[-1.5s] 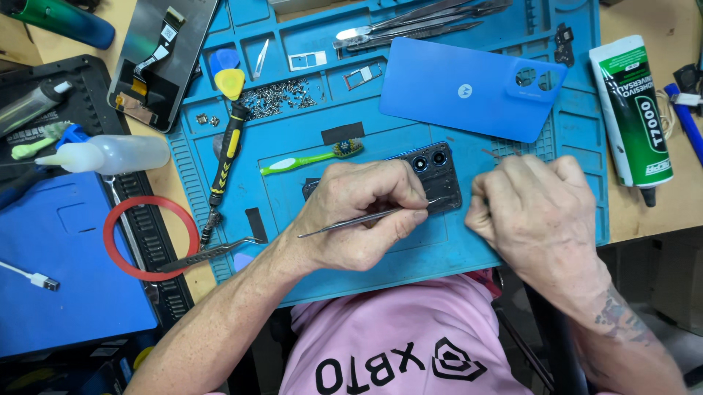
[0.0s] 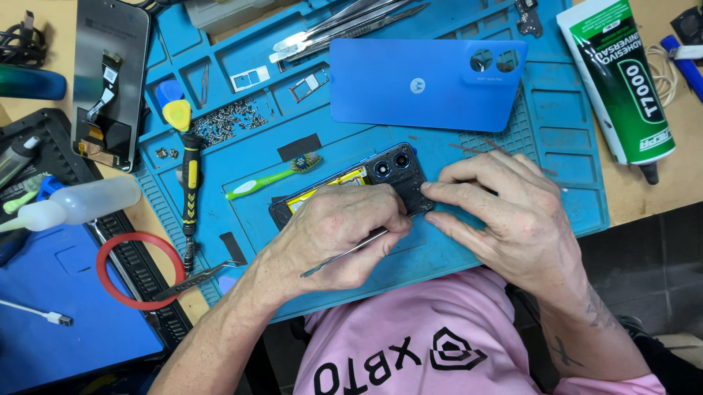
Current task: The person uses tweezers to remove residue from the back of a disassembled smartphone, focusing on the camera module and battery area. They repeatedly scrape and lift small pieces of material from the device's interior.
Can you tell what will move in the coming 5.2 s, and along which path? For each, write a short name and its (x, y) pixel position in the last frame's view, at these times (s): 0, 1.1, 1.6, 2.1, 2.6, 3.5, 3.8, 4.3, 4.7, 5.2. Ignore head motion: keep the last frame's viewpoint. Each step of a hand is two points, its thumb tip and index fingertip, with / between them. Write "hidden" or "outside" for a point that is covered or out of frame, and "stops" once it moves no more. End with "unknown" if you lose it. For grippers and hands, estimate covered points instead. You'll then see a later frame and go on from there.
thin metal scraping tool: (360, 246) (362, 250) (367, 251) (370, 254) (364, 255) (368, 263) (372, 261) (373, 260) (377, 259) (378, 266)
left hand: (401, 230)/(396, 236) (407, 221)/(402, 232) (406, 214)/(403, 231) (414, 213)/(413, 226) (413, 218)/(399, 233) (413, 224)/(388, 243) (413, 224)/(392, 241) (415, 222)/(401, 235) (421, 225)/(408, 236) (419, 233)/(417, 243)
right hand: (422, 213)/(428, 189) (425, 209)/(430, 192) (427, 206)/(431, 190) (427, 206)/(431, 190) (425, 207)/(431, 190) (428, 207)/(430, 205) (430, 209)/(432, 202) (434, 207)/(439, 196) (448, 202)/(449, 197) (462, 204)/(455, 208)

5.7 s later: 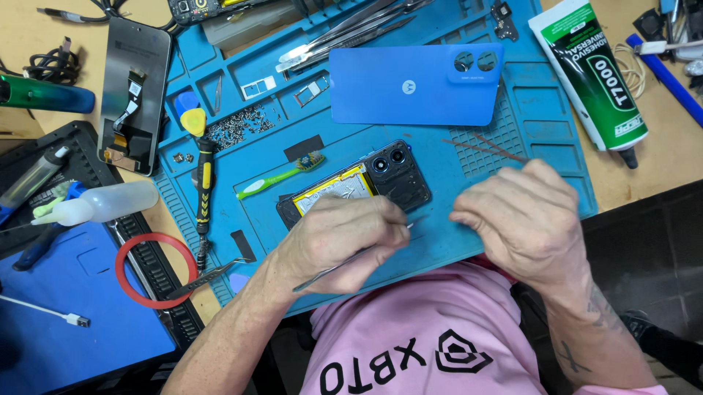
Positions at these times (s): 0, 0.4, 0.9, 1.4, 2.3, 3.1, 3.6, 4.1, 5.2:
thin metal scraping tool: (354, 258) (372, 244) (378, 240) (375, 240) (374, 237) (378, 239) (376, 235) (376, 234) (378, 229)
left hand: (398, 236)/(399, 243) (402, 215)/(403, 225) (407, 208)/(413, 219) (407, 215)/(412, 223) (407, 214)/(408, 223) (410, 208)/(412, 222) (400, 213)/(406, 216) (405, 210)/(407, 220) (411, 201)/(410, 213)
right hand: (446, 206)/(459, 210) (424, 212)/(428, 178) (427, 216)/(431, 178) (427, 214)/(432, 177) (427, 215)/(431, 177) (428, 215)/(431, 176) (426, 216)/(433, 176) (421, 206)/(433, 177) (425, 198)/(434, 175)

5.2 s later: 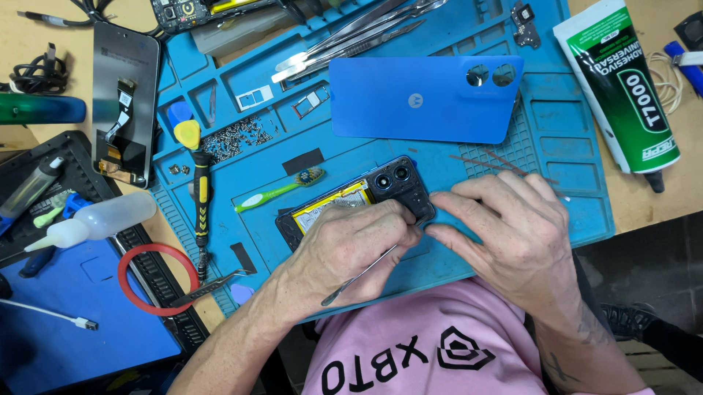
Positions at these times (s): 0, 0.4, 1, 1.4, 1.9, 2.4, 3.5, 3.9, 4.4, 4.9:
opened smartphone with exposed battery: (355, 204) (353, 206) (349, 210) (348, 211) (347, 210) (337, 211) (356, 202) stops
thin metal scraping tool: (375, 261) (371, 265) (369, 268) (373, 265) (375, 261) (351, 261) (374, 259) (374, 260) (369, 249) (373, 255)
left hand: (410, 232)/(409, 244) (408, 235)/(408, 249) (402, 237)/(404, 251) (399, 236)/(408, 247) (399, 235)/(404, 244) (381, 237)/(384, 243) (405, 228)/(399, 240) (408, 227)/(399, 241) (403, 223)/(398, 230) (413, 228)/(401, 240)
right hand: (426, 222)/(436, 197) (424, 223)/(437, 199) (423, 224)/(433, 199) (422, 225)/(433, 201) (423, 224)/(433, 199) (432, 194)/(450, 217) (401, 228)/(401, 163) (402, 220)/(402, 162) stops

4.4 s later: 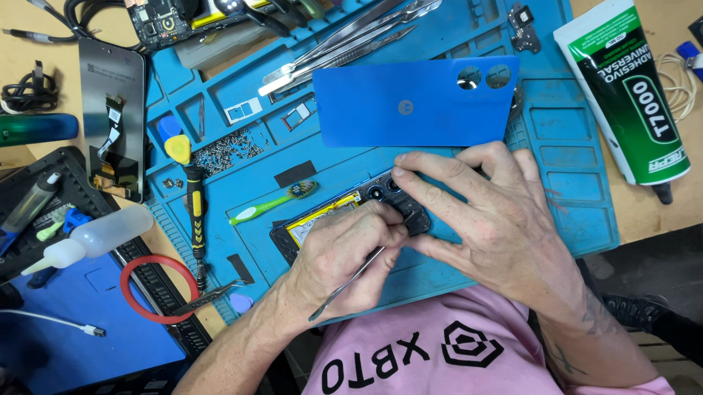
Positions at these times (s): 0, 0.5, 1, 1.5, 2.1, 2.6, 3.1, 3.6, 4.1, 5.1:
opened smartphone with exposed battery: (350, 217) (351, 215) (352, 216) (350, 218) (349, 232) (351, 224) (349, 227) (349, 228) (346, 228) (352, 249)
thin metal scraping tool: (362, 267) (366, 273) (366, 265) (359, 265) (364, 270) (365, 274) (364, 279) (364, 281) (360, 274) (346, 296)
left hand: (396, 240)/(392, 246) (407, 246)/(396, 256) (403, 242)/(396, 249) (397, 238)/(393, 244) (398, 238)/(395, 244) (395, 236)/(398, 246) (399, 244)/(391, 259) (399, 256)/(397, 268) (397, 251)/(393, 256) (391, 254)/(393, 251)
right hand: (397, 233)/(397, 172) (398, 231)/(400, 172) (393, 232)/(400, 172) (406, 227)/(400, 172) (399, 257)/(430, 146) (399, 254)/(426, 145) (402, 250)/(423, 151) (401, 254)/(420, 154) (401, 252)/(416, 160) (452, 225)/(448, 199)

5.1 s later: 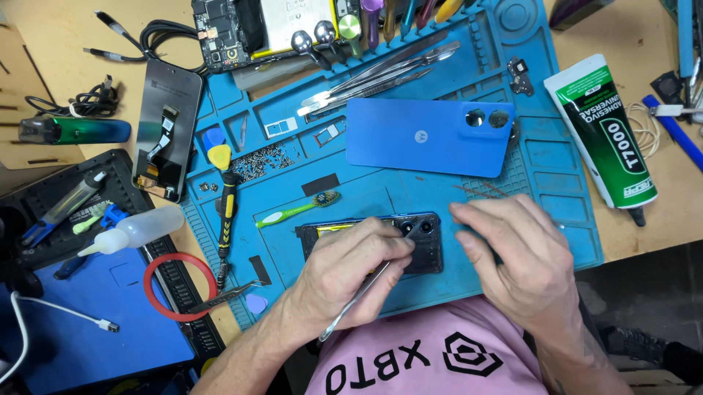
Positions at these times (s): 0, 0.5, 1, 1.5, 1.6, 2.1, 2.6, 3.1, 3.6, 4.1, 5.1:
opened smartphone with exposed battery: (371, 246) (371, 246) (350, 261) (355, 263) (362, 257) (361, 305) (349, 294) (329, 284) (313, 278) (309, 277) (385, 248)
thin metal scraping tool: (366, 286) (330, 318) (244, 345) (225, 376) (232, 380) (304, 284) (317, 275) (288, 311) (282, 317) (255, 329) (323, 326)
left hand: (406, 252)/(408, 249) (377, 288)/(377, 274) (272, 314)/(274, 294) (254, 363)/(270, 339) (268, 382)/(286, 354) (351, 282)/(362, 278) (356, 265)/(363, 268) (320, 290)/(328, 285) (302, 298)/(309, 293) (287, 316)/(274, 293) (337, 341)/(361, 276)
right hand: (458, 232)/(455, 210) (413, 295)/(439, 205) (386, 284)/(367, 213) (393, 255)/(390, 180) (392, 273)/(408, 190) (367, 381)/(365, 282) (359, 374)/(326, 264) (364, 381)/(327, 277) (361, 370)/(336, 313) (385, 274)/(385, 205) (428, 272)/(435, 221)

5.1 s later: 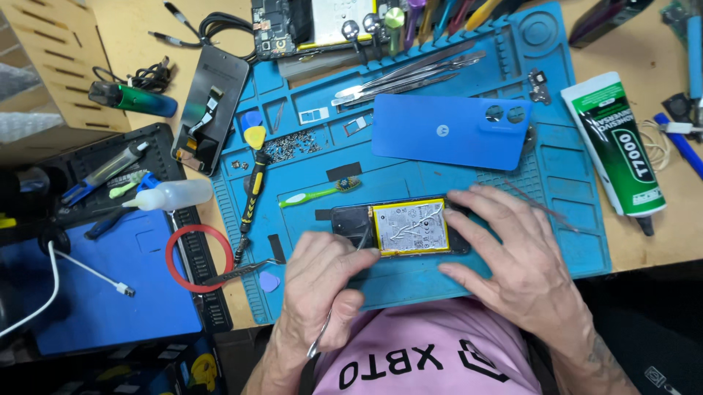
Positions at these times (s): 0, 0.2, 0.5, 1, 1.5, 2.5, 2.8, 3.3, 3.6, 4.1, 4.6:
opened smartphone with exposed battery: (402, 228) (400, 232) (420, 226) (398, 238) (385, 216) (384, 209) (384, 203) stops
thin metal scraping tool: (338, 294) (351, 288) (345, 288) (355, 247) (325, 295) (361, 248) (357, 233) (360, 230) (358, 226) (354, 221) (352, 225)
blue phone back cover: (450, 132) (450, 132) (450, 132) (450, 132) (450, 132) (454, 119) stops
left hand: (353, 303)/(376, 256) (370, 272)/(369, 259) (372, 273)/(362, 256) (384, 237)/(375, 214) (336, 302)/(362, 247) (395, 216)/(393, 220) (396, 206)/(388, 210) (386, 206)/(384, 206) (385, 204)/(385, 207) (386, 199)/(383, 204) (386, 204)/(378, 211)
right hand: (438, 264)/(449, 215) (429, 257)/(439, 208) (442, 258)/(471, 213) (392, 298)/(405, 240) (392, 288)/(395, 207) (400, 282)/(407, 168) (394, 268)/(432, 141) (395, 266)/(426, 145) stops

